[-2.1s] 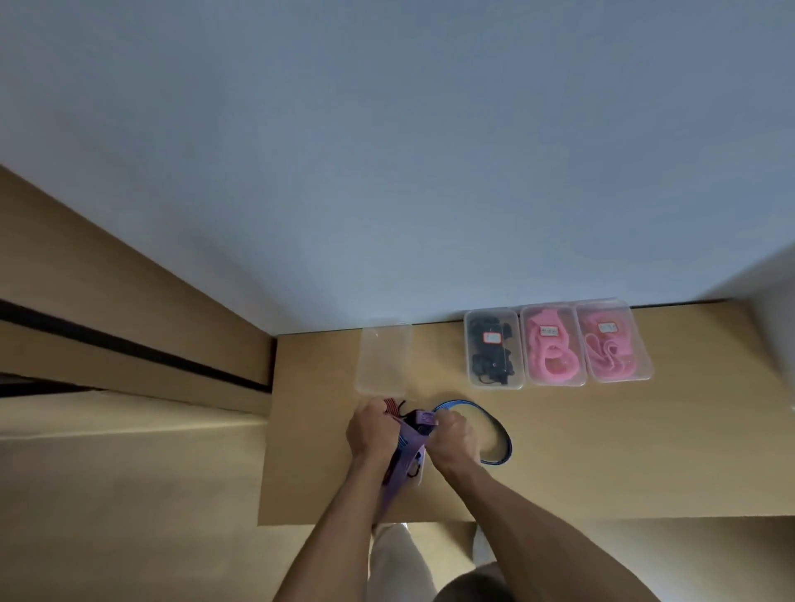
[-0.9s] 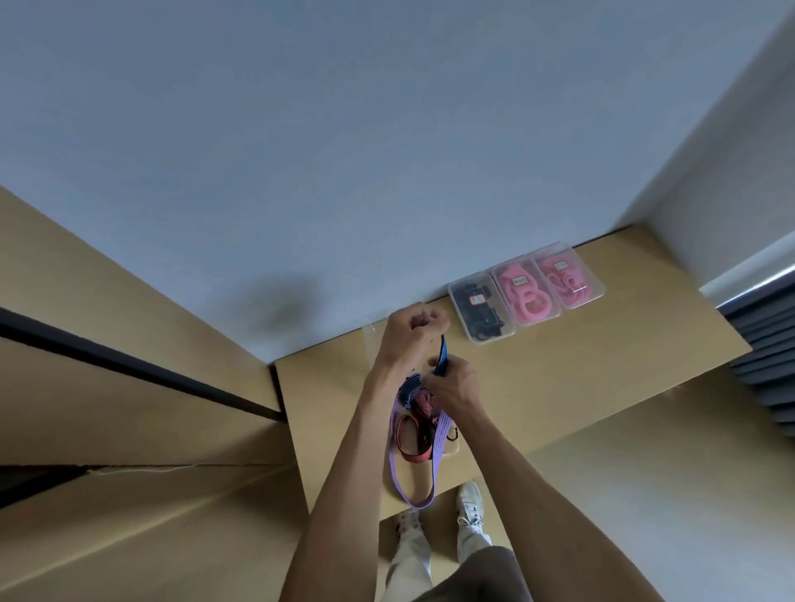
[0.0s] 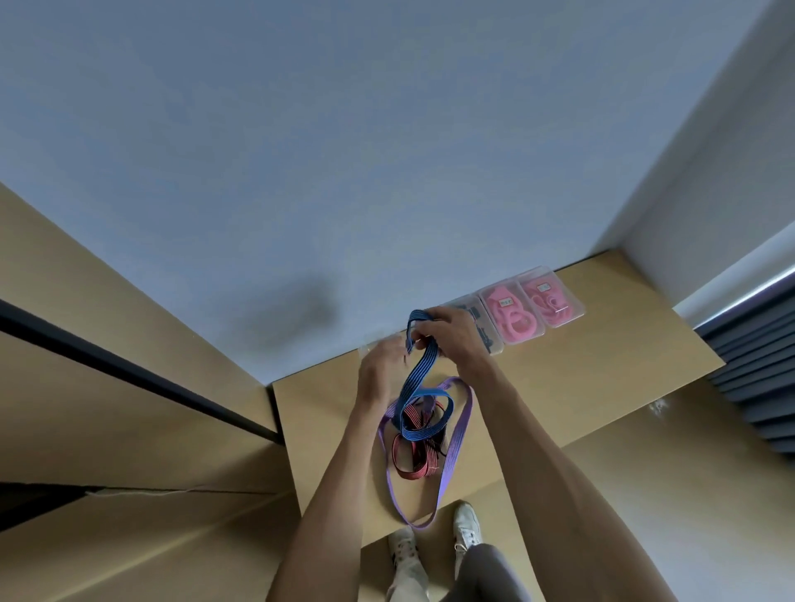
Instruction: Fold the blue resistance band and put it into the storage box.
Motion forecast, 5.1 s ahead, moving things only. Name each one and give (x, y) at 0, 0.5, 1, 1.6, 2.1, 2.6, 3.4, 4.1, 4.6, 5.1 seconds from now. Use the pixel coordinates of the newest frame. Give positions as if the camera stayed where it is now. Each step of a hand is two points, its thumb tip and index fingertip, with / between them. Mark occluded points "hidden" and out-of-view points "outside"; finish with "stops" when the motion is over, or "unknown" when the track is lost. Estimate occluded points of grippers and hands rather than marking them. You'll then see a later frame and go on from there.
blue striped resistance band: (420, 379) (432, 384) (407, 359) (426, 372) (454, 348) (452, 335) (455, 332) (455, 331) (464, 326) (444, 319)
left hand: (399, 351)/(404, 343) (395, 320)/(414, 330) (419, 300)/(424, 293) (380, 289)/(381, 286) (388, 302)/(406, 305) (415, 310)/(430, 309) (395, 281)/(399, 271) (415, 298)/(432, 278) (429, 303)/(432, 282) (405, 278)/(400, 272)
right hand: (420, 332)/(413, 330) (433, 349)/(424, 334) (436, 298)/(430, 295) (401, 328)/(405, 330) (439, 298)/(426, 286) (438, 281)/(426, 277) (434, 292)/(424, 294) (446, 279)/(444, 282) (453, 291)/(449, 290) (427, 308)/(425, 310)

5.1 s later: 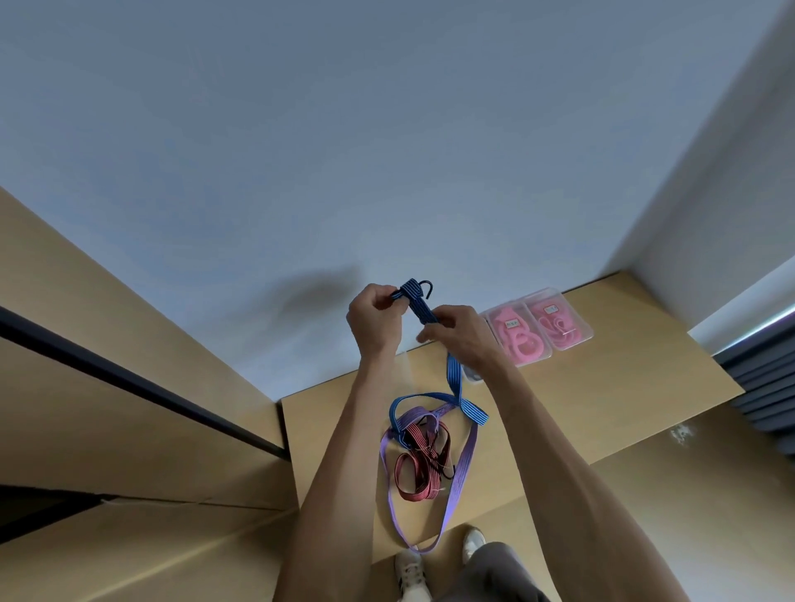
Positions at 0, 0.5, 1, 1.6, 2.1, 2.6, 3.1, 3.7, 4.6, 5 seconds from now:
blue striped resistance band: (441, 341) (450, 336) (415, 307) (427, 317) (406, 291) (424, 299) (400, 272) (386, 279) (380, 342) (391, 361)
left hand: (404, 301)/(399, 295) (419, 297)/(422, 298) (392, 297)/(394, 284) (410, 316)/(415, 289) (387, 286)/(392, 271) (396, 291)/(404, 274) (382, 266)/(381, 244) (366, 284)/(365, 265) (367, 339)/(374, 329) (371, 358)/(386, 350)
right hand: (424, 331)/(422, 332) (440, 305)/(438, 302) (428, 328)/(423, 302) (431, 283)/(429, 287) (418, 317)/(417, 313) (410, 282)/(395, 258) (396, 241)/(369, 236) (381, 305)/(399, 292) (402, 352)/(398, 344) (404, 354)/(407, 344)

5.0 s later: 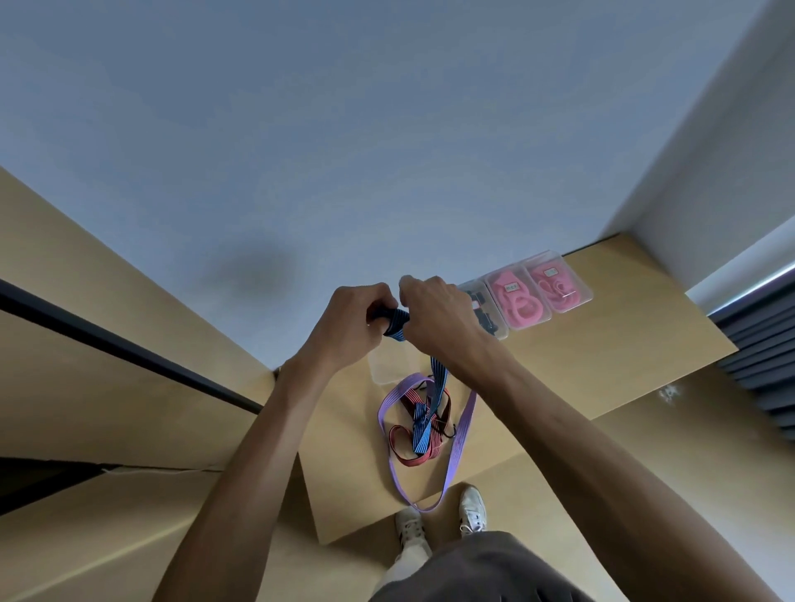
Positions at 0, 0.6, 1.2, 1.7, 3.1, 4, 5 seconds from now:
blue striped resistance band: (395, 323) (392, 333) (406, 285) (392, 292) (376, 248) (415, 309) (393, 289)
left hand: (374, 319)/(390, 311) (367, 321)/(386, 315) (397, 294)/(394, 276) (368, 289)/(378, 281) (360, 258)/(364, 271) (390, 311)/(395, 304) (374, 291)/(374, 289)
right hand: (409, 315)/(412, 304) (411, 315)/(400, 309) (399, 305)/(393, 303) (410, 315)/(409, 315) (406, 281)/(392, 294) (428, 282)/(409, 282) (406, 320)/(404, 300)

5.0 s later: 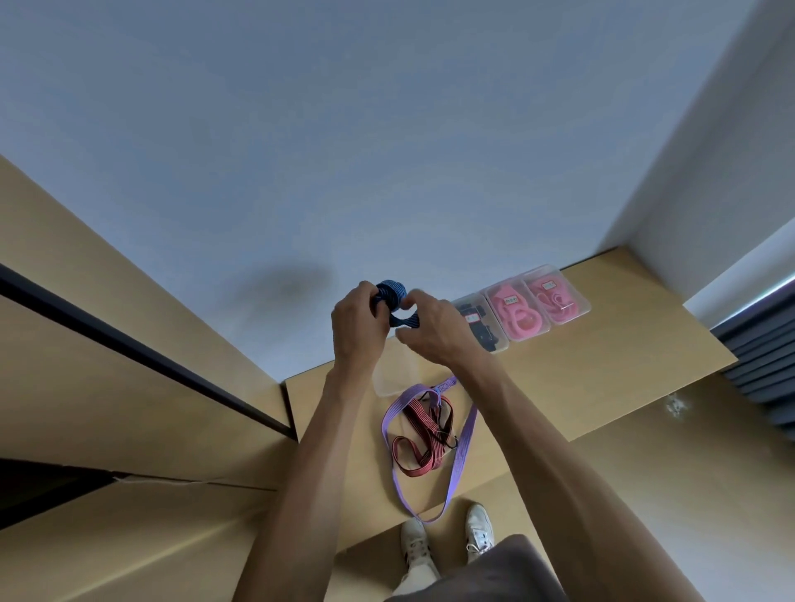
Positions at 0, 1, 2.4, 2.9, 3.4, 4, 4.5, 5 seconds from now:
blue striped resistance band: (393, 299) (405, 294) (410, 335) (416, 337) (445, 332) (431, 313) (428, 337) (423, 330)
left hand: (374, 301)/(375, 300) (387, 300)/(392, 296) (390, 335)/(405, 317) (399, 341)/(415, 325) (426, 325)/(435, 313) (415, 316)/(410, 304) (410, 345)/(403, 322) (417, 337)/(423, 318)
right hand: (404, 328)/(403, 310) (403, 291)/(417, 281) (436, 320)/(411, 315) (424, 303)/(427, 312) (451, 293)/(441, 313) (430, 307)/(432, 298) (441, 330)/(433, 346) (432, 313)/(430, 331)

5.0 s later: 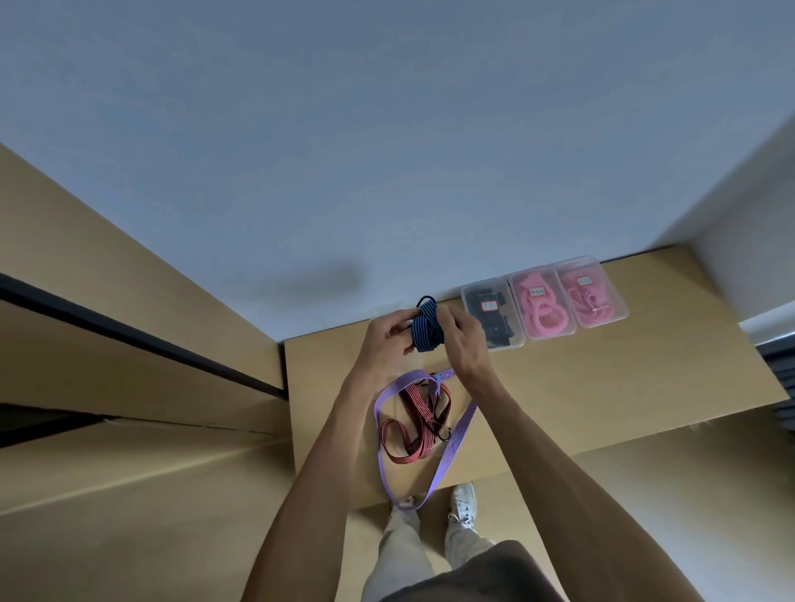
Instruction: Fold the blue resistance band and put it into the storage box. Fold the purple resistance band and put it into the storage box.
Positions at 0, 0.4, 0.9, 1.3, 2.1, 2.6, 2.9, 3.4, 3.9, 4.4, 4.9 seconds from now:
blue striped resistance band: (426, 326) (405, 326) (390, 339) (395, 317) (396, 318) stops
purple resistance band: (425, 434) (425, 434) (425, 434) (425, 434) (425, 434) (425, 434) (425, 434) (427, 407) (405, 390) (454, 399) (461, 429)
left hand: (419, 330)/(429, 312) (395, 327)/(407, 303) (374, 343)/(379, 332) (382, 328)/(389, 318) (395, 329)/(382, 320) (391, 330)/(378, 313) (362, 360)/(365, 359) (381, 397)/(384, 399) (407, 357)/(427, 353) (447, 363)/(464, 363) (448, 354)/(469, 343)
right hand: (440, 308)/(435, 328) (413, 303)/(408, 317) (401, 334)/(401, 333) (406, 315)/(409, 318) (402, 331)/(403, 323) (410, 340)/(408, 321) (426, 360)/(425, 340) (432, 415)/(428, 410) (425, 363)/(426, 346) (465, 295)/(459, 297) (492, 339)/(487, 298)

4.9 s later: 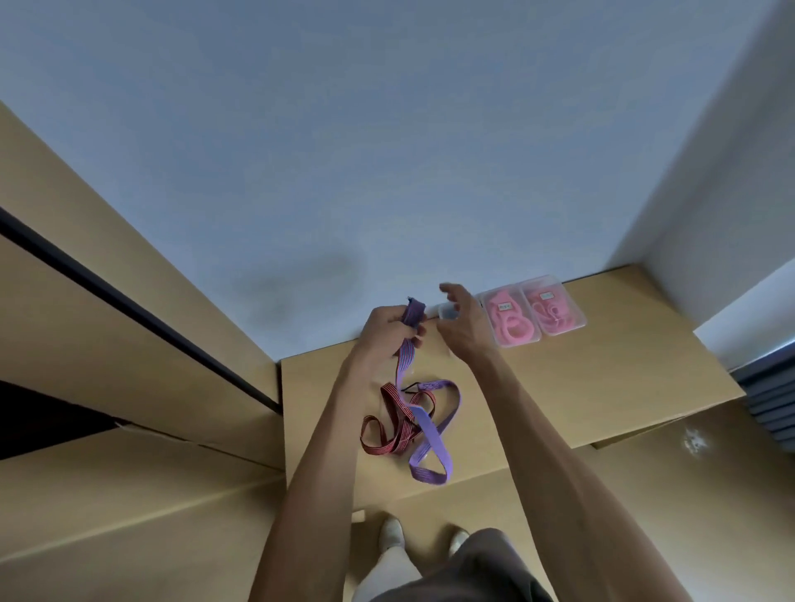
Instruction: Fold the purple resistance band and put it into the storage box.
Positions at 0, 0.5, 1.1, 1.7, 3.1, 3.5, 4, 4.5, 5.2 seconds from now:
purple resistance band: (422, 403) (388, 392) (369, 386) (407, 341) (409, 334) (402, 335) (396, 342) (382, 290) (376, 284)
left hand: (408, 338)/(424, 326) (372, 282)/(387, 299) (324, 290)/(332, 294) (365, 288)/(374, 292) (362, 283)/(355, 286) (362, 299)/(361, 296) (362, 311)/(362, 310) (349, 282)/(353, 271) (351, 288)/(354, 283)
right hand: (443, 324)/(439, 292) (381, 304)/(381, 311) (345, 352)/(356, 325) (392, 283)/(382, 293) (373, 282)/(378, 301) (376, 292)/(372, 297) (379, 310)/(376, 304) (374, 281)/(363, 288) (372, 294)/(371, 309)

